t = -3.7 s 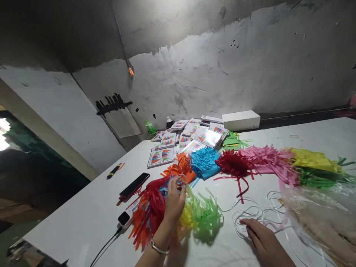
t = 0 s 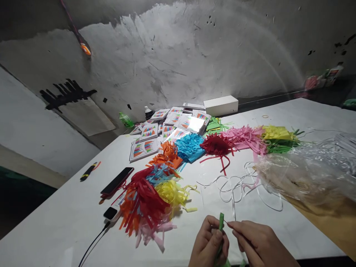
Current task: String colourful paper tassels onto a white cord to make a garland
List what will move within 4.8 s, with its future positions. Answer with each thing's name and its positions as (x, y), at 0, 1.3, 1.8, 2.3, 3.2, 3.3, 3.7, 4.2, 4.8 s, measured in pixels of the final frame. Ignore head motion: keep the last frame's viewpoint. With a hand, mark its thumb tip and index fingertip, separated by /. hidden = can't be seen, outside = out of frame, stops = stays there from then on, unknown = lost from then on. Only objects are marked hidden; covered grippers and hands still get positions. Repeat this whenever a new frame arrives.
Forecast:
green paper tassel: (221, 241) (211, 243) hidden hidden (233, 241) stops
yellow paper tassel: (174, 195) (174, 195) (175, 199) (174, 197) (216, 226) (220, 229) (225, 231) (223, 229) (221, 225)
left hand: (216, 230)/(219, 232) (234, 241)/(231, 243) (181, 189)/(183, 180) (188, 193)/(187, 186) (213, 215)/(218, 215) (215, 218)/(220, 217) (218, 219)/(219, 217) (221, 221)/(220, 219) (221, 221)/(217, 220)
right hand: (237, 234)/(225, 235) (229, 222)/(230, 233) unknown

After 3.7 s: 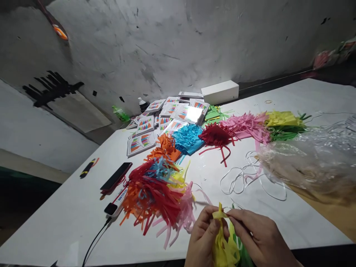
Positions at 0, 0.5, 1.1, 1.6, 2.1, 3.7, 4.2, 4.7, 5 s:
yellow paper tassel: (225, 243) (223, 240) (221, 237) (221, 242) (222, 238) (211, 224) stops
pink paper tassel: (182, 214) (182, 214) (182, 214) (182, 214) (182, 214) (191, 196) (209, 218) (217, 235) (214, 236)
left hand: (218, 217)/(219, 213) (221, 218)/(220, 214) (221, 218)/(217, 216) (221, 219)/(217, 221) (221, 221)/(222, 229) (194, 195)/(196, 197) (193, 210)/(189, 199) (212, 216)/(217, 214) (211, 222)/(215, 220)

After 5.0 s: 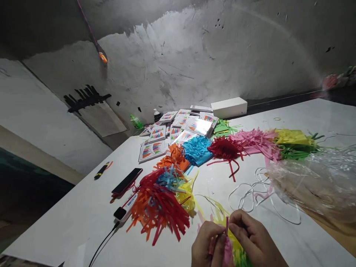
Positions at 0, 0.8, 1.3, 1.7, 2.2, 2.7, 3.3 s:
pink paper tassel: (227, 248) (223, 253) (224, 248) (227, 243) (229, 244) (227, 248) (208, 242)
left hand: (222, 236)/(226, 235) (223, 235)/(227, 239) (223, 233)/(223, 232) (226, 237)/(227, 237) (232, 250)/(233, 248) (231, 248)/(233, 248) (226, 238)/(228, 245)
right hand: (229, 225)/(229, 230) (234, 239)/(224, 232) unknown

